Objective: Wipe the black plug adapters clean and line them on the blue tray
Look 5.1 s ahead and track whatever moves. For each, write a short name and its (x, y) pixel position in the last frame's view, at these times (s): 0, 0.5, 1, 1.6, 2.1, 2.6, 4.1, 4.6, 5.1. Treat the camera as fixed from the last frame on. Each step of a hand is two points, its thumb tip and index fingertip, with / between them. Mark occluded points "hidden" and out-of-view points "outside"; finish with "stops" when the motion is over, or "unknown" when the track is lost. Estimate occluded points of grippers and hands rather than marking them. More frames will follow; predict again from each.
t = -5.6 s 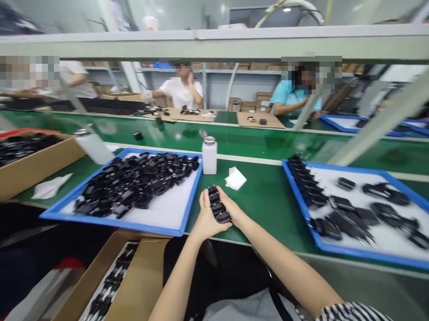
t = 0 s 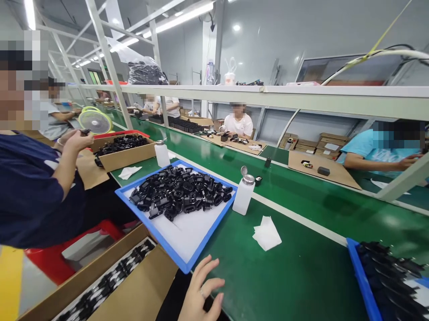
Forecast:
white wiping cloth: (267, 234) (267, 234) (267, 234) (265, 233) (265, 180) (247, 173) (243, 178) (243, 178) (249, 248)
black adapter body: (258, 180) (260, 179) (259, 220) (242, 259) stops

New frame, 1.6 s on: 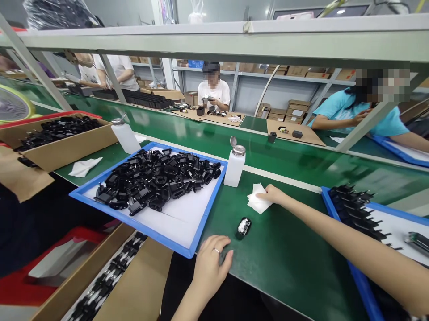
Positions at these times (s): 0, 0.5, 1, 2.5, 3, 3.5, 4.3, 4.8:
white wiping cloth: (259, 199) (256, 147) (239, 142) (237, 147) (237, 146) (254, 212) (272, 221) (254, 241)
black adapter body: (243, 227) (243, 227) (243, 227) (243, 227) (243, 227) (240, 229) (241, 230) (235, 233)
left hand: (229, 249)/(232, 241) (229, 251)/(233, 247) (229, 251)/(233, 248) (229, 252)/(233, 248) (229, 251)/(233, 248) (245, 235)/(238, 228) stops
right hand: (257, 193)/(261, 192) (257, 146)/(260, 139) (245, 147)/(247, 130) (242, 149)/(244, 132) (244, 148)/(246, 131) (256, 204)/(262, 188) (276, 213)/(288, 198) (260, 233)/(264, 208)

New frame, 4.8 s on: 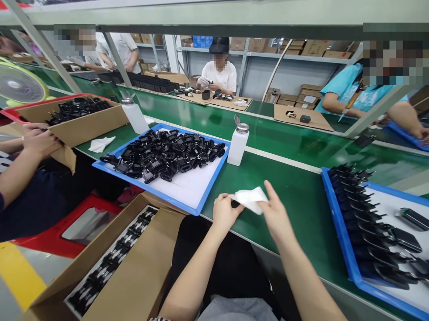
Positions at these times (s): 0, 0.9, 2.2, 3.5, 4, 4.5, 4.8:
white wiping cloth: (251, 199) (278, 194) stops
black adapter body: (235, 202) (244, 200) (244, 197) (244, 196) stops
black two-pin plug cap: hidden (162, 177) (250, 194) stops
left hand: (242, 204)/(237, 197) (171, 177)/(163, 169) (246, 201)/(243, 193) (246, 203)/(242, 197) stops
right hand: (258, 198)/(263, 180) (278, 194)/(279, 186) (249, 198)/(243, 193) (249, 200)/(248, 198) (248, 198)/(244, 196) stops

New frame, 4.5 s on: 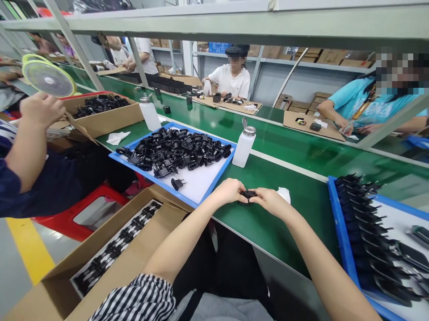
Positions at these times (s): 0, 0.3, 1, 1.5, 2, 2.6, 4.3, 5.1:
black adapter body: (248, 194) (249, 195) (270, 234) outside (376, 189) stops
black two-pin plug cap: (251, 193) (252, 194) (280, 235) outside (384, 184) (386, 184) hidden hidden
black adapter body: hidden hidden (412, 251) (412, 251) (412, 251) outside (259, 209) (260, 210)
black two-pin plug cap: hidden hidden hidden hidden hidden hidden outside (292, 209)
left hand: (247, 202)/(245, 194) (247, 202)/(244, 196) (264, 241)/(268, 219) (272, 235)/(274, 229) (272, 236)/(275, 232) (271, 237)/(275, 234) (258, 218)/(255, 198) (254, 216)/(255, 202)
right hand: (250, 197)/(246, 196) (250, 197)/(245, 199) (274, 240)/(271, 231) outside (379, 193)/(381, 190) (416, 247)/(420, 230) outside/(390, 261) (297, 205)/(289, 207)

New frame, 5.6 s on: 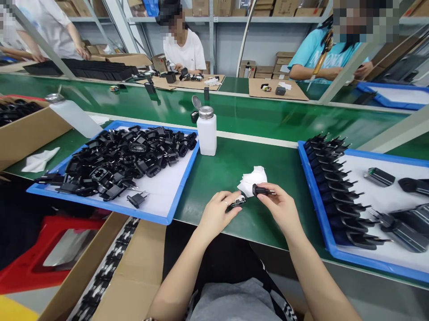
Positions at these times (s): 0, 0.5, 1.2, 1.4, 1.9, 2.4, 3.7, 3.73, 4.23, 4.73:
black adapter body: (236, 202) (235, 203) (234, 204) (234, 205) (239, 205) (242, 203) (240, 210) (239, 211) (240, 206) (240, 206)
black two-pin plug cap: (261, 191) (258, 191) (244, 202) (242, 204) (243, 204) (246, 203) (245, 209) (245, 209) hidden hidden
black adapter body: (194, 116) (194, 116) (194, 116) (194, 116) (194, 116) (194, 116) (225, 156) (223, 163) (197, 213) (186, 243)
left hand: (238, 207)/(239, 192) (239, 209)/(238, 188) (240, 215)/(232, 191) (239, 215)/(233, 193) (239, 213)/(238, 195) (240, 215)/(235, 206) (250, 220)/(247, 197) (250, 221)/(246, 194) (226, 215)/(214, 187) (221, 228)/(215, 199)
right hand: (258, 193)/(258, 187) (256, 195)/(255, 188) (246, 204)/(241, 201) (243, 206)/(238, 204) (242, 210)/(235, 199) (242, 213)/(239, 208) (229, 166)/(224, 149) (226, 172)/(220, 152) (214, 216)/(222, 159) (223, 233)/(227, 181)

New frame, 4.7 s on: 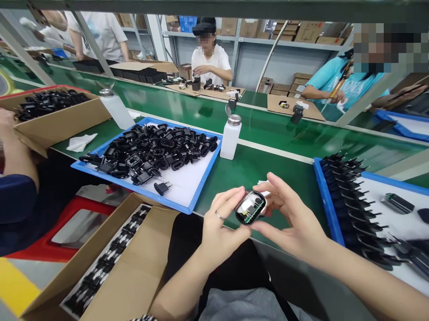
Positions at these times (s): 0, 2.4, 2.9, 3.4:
black adapter body: (250, 208) hidden hidden (237, 187)
left hand: (248, 219)/(250, 190) outside unknown

